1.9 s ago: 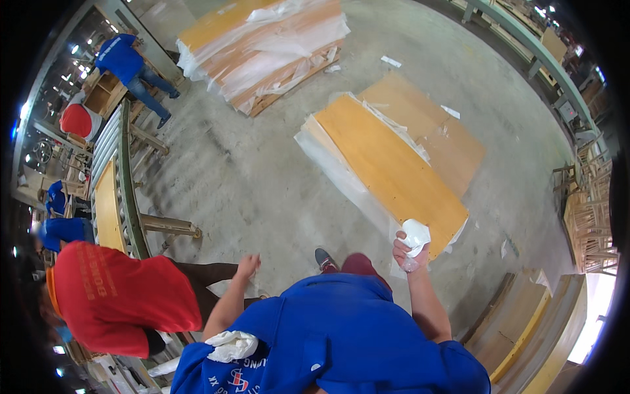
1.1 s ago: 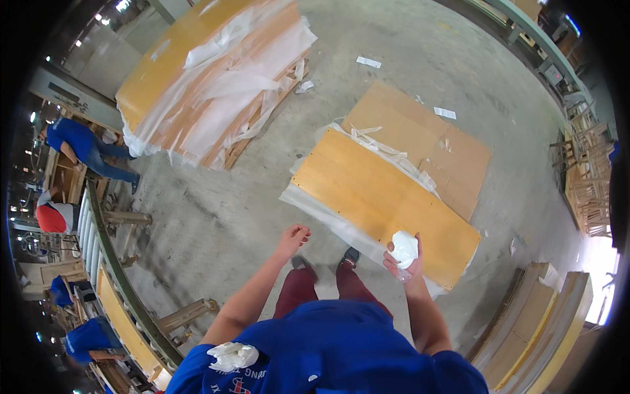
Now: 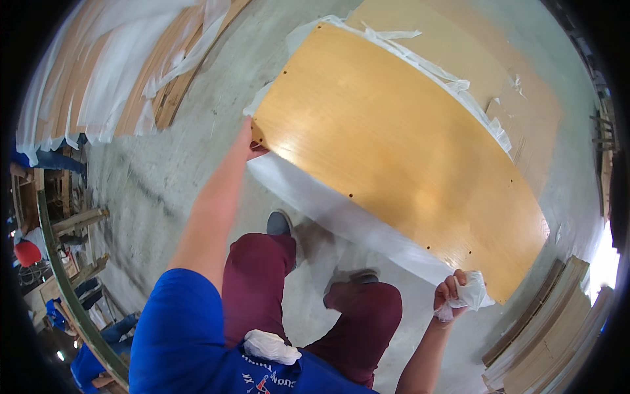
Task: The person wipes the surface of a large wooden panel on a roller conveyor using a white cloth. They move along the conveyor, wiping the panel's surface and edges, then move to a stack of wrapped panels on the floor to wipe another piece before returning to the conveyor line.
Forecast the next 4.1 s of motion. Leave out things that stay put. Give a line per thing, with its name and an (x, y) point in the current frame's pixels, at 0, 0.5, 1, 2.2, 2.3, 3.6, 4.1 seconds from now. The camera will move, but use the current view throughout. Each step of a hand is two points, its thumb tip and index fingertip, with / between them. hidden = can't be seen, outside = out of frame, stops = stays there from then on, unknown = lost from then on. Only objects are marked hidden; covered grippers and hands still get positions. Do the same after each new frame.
white plastic glue bag: (470, 292) (469, 256) (468, 259) (388, 136) (384, 133) (330, 64) (331, 64)
long flat wooden panel with holes: (404, 153) (420, 155) (413, 161) stops
left hand: (249, 113)/(262, 126) (247, 113)/(252, 114) (229, 123)/(238, 117) (240, 188)/(249, 168) (228, 185)/(240, 165) (156, 160)/(166, 153) (156, 158)/(166, 152)
right hand: (484, 283)/(469, 282) (486, 251)/(473, 246) (485, 257)/(472, 250) (405, 128)/(387, 114) (399, 127)/(381, 112) (316, 61)/(351, 53) (323, 60)/(349, 55)

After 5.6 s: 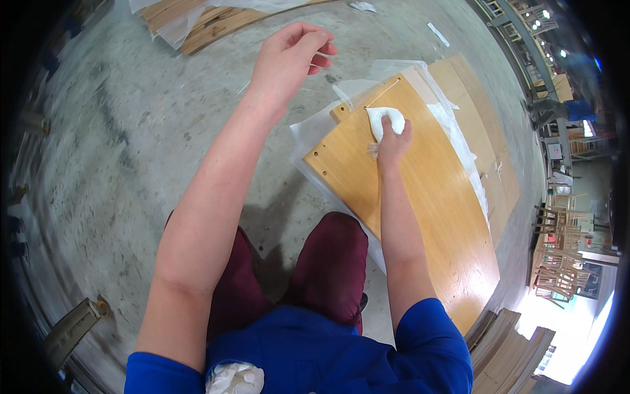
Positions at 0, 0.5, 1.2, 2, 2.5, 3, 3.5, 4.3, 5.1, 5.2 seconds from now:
white plastic glue bag: (385, 120) (372, 136) (343, 161) (347, 164) (349, 170) (373, 187) (406, 234) (414, 254) (437, 298) (438, 300)
left hand: (328, 31)/(333, 39) (334, 33)/(339, 41) (336, 33)/(341, 44) (344, 35)/(349, 46) (343, 33)/(347, 43) (349, 41)/(349, 48) (373, 60)/(372, 64) (379, 77)/(376, 76) (392, 135)/(387, 134) (389, 139)/(385, 137)
right hand: (385, 114)/(390, 118) (371, 132)/(377, 134) (342, 159)/(351, 160) (342, 165)/(353, 162) (344, 172)/(355, 165) (365, 192)/(374, 184) (401, 236)/(409, 231) (410, 257)/(417, 253) (434, 297)/(438, 299) (436, 299)/(439, 301)

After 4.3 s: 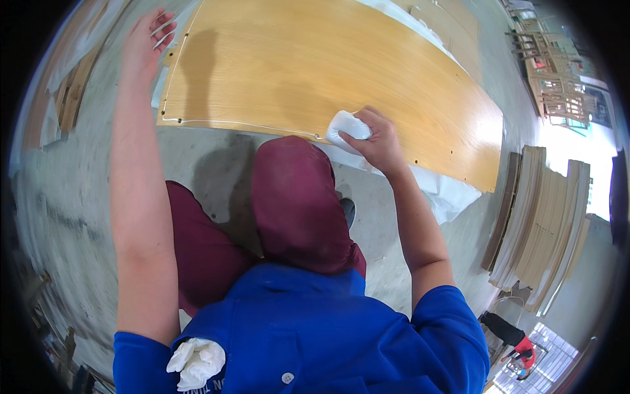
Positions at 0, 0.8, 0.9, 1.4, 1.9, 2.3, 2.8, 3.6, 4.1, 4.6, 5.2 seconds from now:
white plastic glue bag: (348, 129) (427, 165) (430, 166) (431, 167) (439, 171) (465, 183) (472, 189) (482, 226) (509, 249) (494, 204) (470, 185)
left hand: (155, 10)/(163, 8) (235, 30)/(236, 32) (237, 36)/(237, 37) (240, 40)/(240, 37) (238, 40)/(237, 37) (264, 17)/(264, 18) (364, 67)/(359, 64) (369, 87)/(368, 70) (327, 76)/(326, 52) (393, 103)/(393, 81) (436, 109)/(439, 96)
right hand: (345, 136)/(351, 125) (423, 164)/(429, 165) (426, 166)/(433, 167) (428, 166)/(434, 167) (436, 170)/(442, 172) (464, 180)/(468, 183) (472, 186)/(475, 188) (486, 227)/(485, 209) (521, 254)/(521, 238) (502, 204)/(499, 200) (471, 184)/(473, 184)

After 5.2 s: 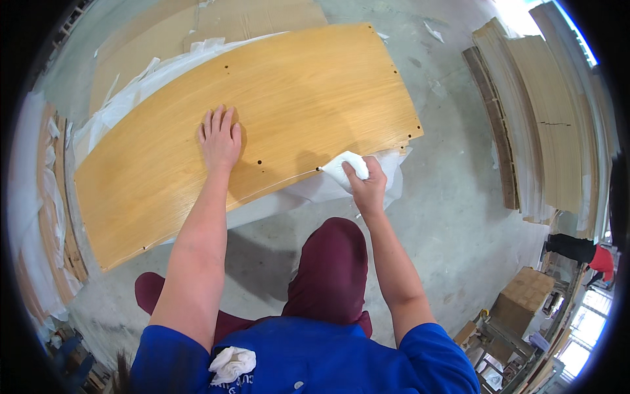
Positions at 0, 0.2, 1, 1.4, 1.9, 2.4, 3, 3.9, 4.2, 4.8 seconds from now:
white plastic glue bag: (346, 167) (339, 169) (417, 148) (426, 142) (437, 133) (405, 36) (384, 23) (407, 54) (412, 65) (418, 75)
right hand: (346, 165)/(354, 162) (339, 168)/(347, 164) (418, 144)/(423, 151) (428, 139)/(433, 144) (439, 129)/(444, 132) (405, 33)/(410, 34) (384, 18)/(391, 18) (406, 48)/(413, 50) (412, 61)/(418, 62) (417, 72)/(424, 73)

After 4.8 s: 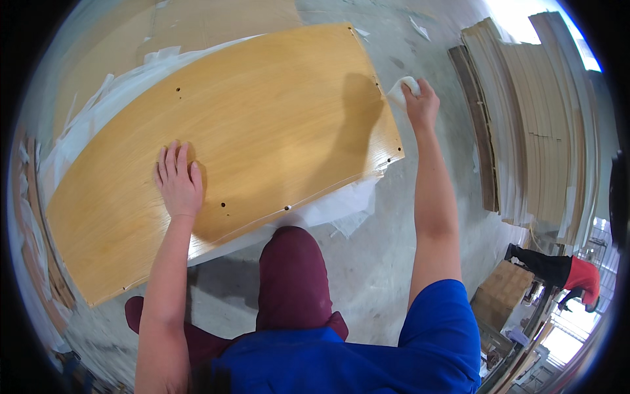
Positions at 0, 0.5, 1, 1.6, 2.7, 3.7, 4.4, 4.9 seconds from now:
white plastic glue bag: (403, 89) (420, 139) (418, 145) (253, 85) (195, 70) (239, 191) (243, 203) (298, 234)
left hand: (192, 163)/(184, 143) (190, 162)/(183, 142) (191, 162)/(182, 143) (172, 173)/(156, 155) (174, 173)/(158, 155) (172, 169)/(158, 152) (172, 169)/(158, 152) (173, 175)/(158, 154)
right hand: (402, 85)/(410, 86) (419, 135)/(426, 136) (422, 139)/(427, 138) (259, 74)/(260, 68) (185, 69)/(198, 59) (235, 188)/(249, 186) (239, 202)/(252, 198) (294, 214)/(286, 200)

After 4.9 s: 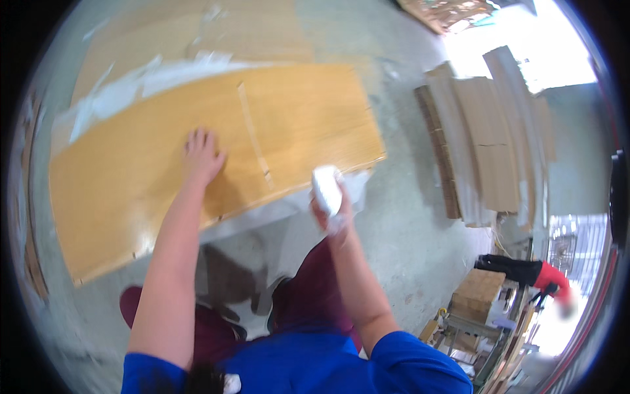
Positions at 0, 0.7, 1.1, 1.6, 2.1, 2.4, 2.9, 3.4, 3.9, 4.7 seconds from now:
white plastic glue bag: (328, 190) (483, 339) (535, 297) (538, 309) (511, 368) (512, 364) (499, 387) outside outside outside
left hand: (214, 149)/(202, 131) (301, 283)/(282, 262) (472, 222)/(455, 209) (510, 184)/(499, 177) (515, 245)/(509, 242) (502, 301)/(496, 301) (512, 331)/(509, 332) (506, 363)/(504, 365) (488, 381)/(486, 383) (483, 387)/(481, 389)
right hand: (329, 172)/(319, 167) (496, 285)/(488, 316) (538, 279)/(546, 273) (538, 308)/(546, 296) (509, 375)/(514, 361) (510, 371)/(515, 358) (498, 391)/(499, 385) outside outside outside

